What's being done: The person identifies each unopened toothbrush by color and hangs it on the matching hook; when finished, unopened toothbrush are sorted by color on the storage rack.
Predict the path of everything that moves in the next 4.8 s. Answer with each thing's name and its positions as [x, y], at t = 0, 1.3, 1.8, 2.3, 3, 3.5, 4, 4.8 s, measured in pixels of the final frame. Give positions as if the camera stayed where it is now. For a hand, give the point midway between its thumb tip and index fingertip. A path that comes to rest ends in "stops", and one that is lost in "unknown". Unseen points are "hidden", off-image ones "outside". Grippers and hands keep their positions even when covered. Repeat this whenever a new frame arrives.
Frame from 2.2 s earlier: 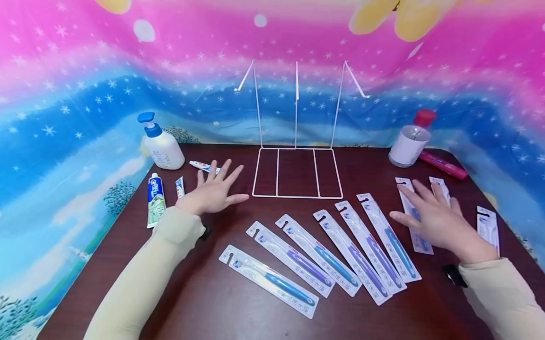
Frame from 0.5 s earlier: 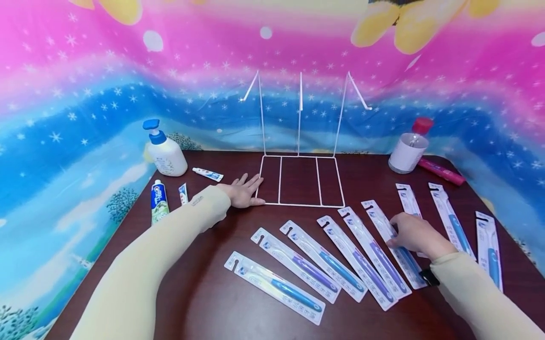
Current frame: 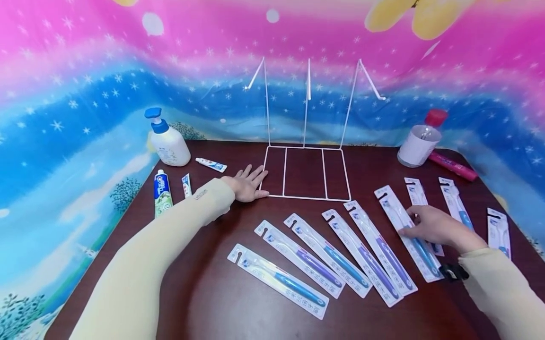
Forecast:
packaged blue toothbrush: [409, 233] [383, 141] [371, 126] [355, 105] [353, 99] stops
right hand: [395, 226] [372, 146] [361, 131] [347, 108] [343, 105] [344, 106] [388, 121] [412, 212]

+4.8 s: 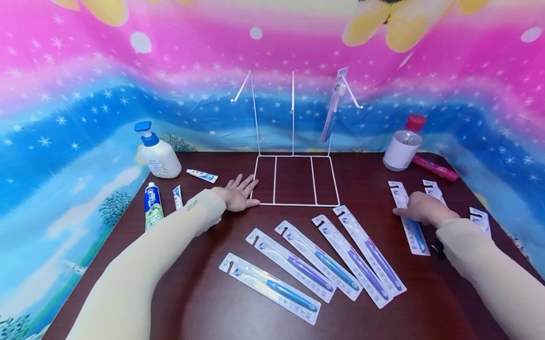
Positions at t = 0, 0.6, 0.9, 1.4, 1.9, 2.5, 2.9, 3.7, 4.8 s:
packaged blue toothbrush: [409, 218] [408, 218] [410, 218] [397, 187] [365, 154] [353, 144] [343, 126] [339, 113] [338, 111]
right hand: [397, 213] [398, 214] [399, 209] [388, 183] [354, 153] [343, 142] [336, 125] [331, 115] [360, 125]

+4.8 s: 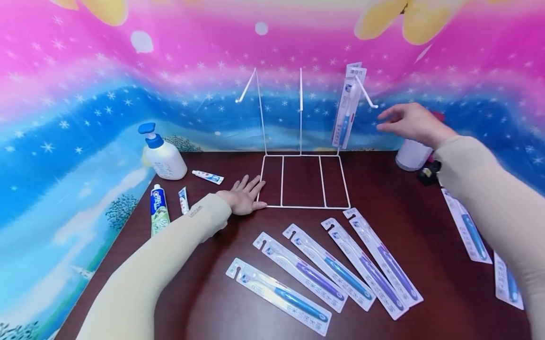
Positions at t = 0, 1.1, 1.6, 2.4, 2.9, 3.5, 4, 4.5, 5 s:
packaged blue toothbrush: [466, 225] [465, 229] [461, 228] hidden hidden [410, 154] [376, 151] [362, 132] [353, 118]
right hand: [373, 124] [454, 222] [453, 223] unknown

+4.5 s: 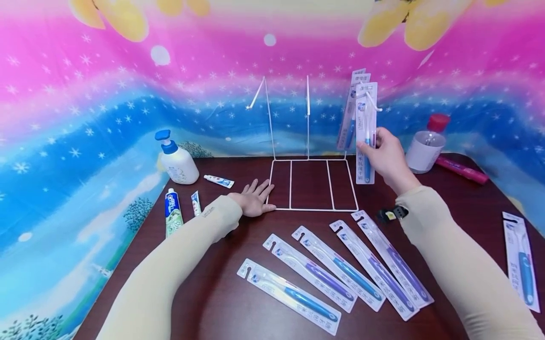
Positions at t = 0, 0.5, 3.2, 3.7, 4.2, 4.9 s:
packaged blue toothbrush: [366, 133] [358, 121] stops
packaged blue toothbrush: [520, 261] [520, 261] [520, 260] hidden hidden [406, 169]
right hand: [357, 138] [348, 124] [511, 246] unknown

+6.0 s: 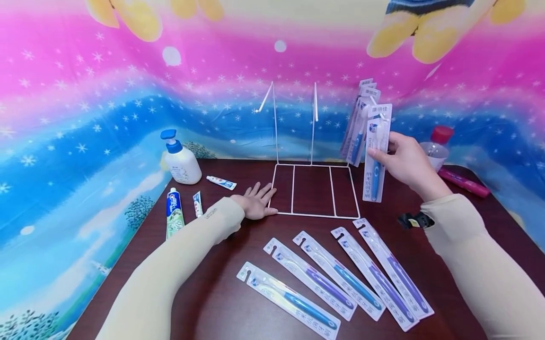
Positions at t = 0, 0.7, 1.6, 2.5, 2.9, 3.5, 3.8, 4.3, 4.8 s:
packaged blue toothbrush: [376, 153] [368, 136] [365, 133] stops
packaged purple toothbrush: [393, 267] [393, 267] [393, 267] [393, 267] [393, 267] [402, 269] [411, 265] [415, 253] [403, 221]
right hand: [366, 142] [357, 128] [357, 129] [385, 185] [381, 230] [386, 253] [399, 252] [402, 249] [393, 222]

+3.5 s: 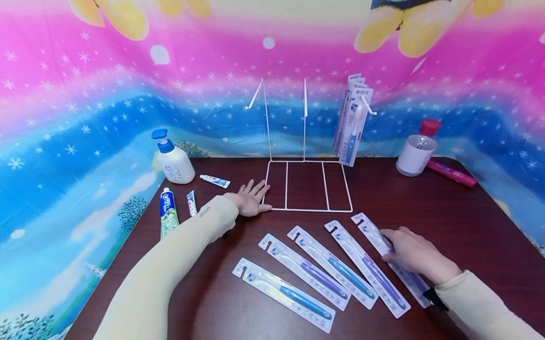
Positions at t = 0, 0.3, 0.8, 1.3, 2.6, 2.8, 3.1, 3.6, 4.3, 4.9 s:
packaged purple toothbrush: [393, 260] [402, 255] [405, 243] [392, 213] [313, 156] [313, 155] [311, 152] [307, 126] [304, 117] [303, 115]
right hand: [378, 245] [390, 243] [393, 240] [383, 215] [306, 161] [305, 158] [303, 152] [301, 125] [298, 119] [301, 120]

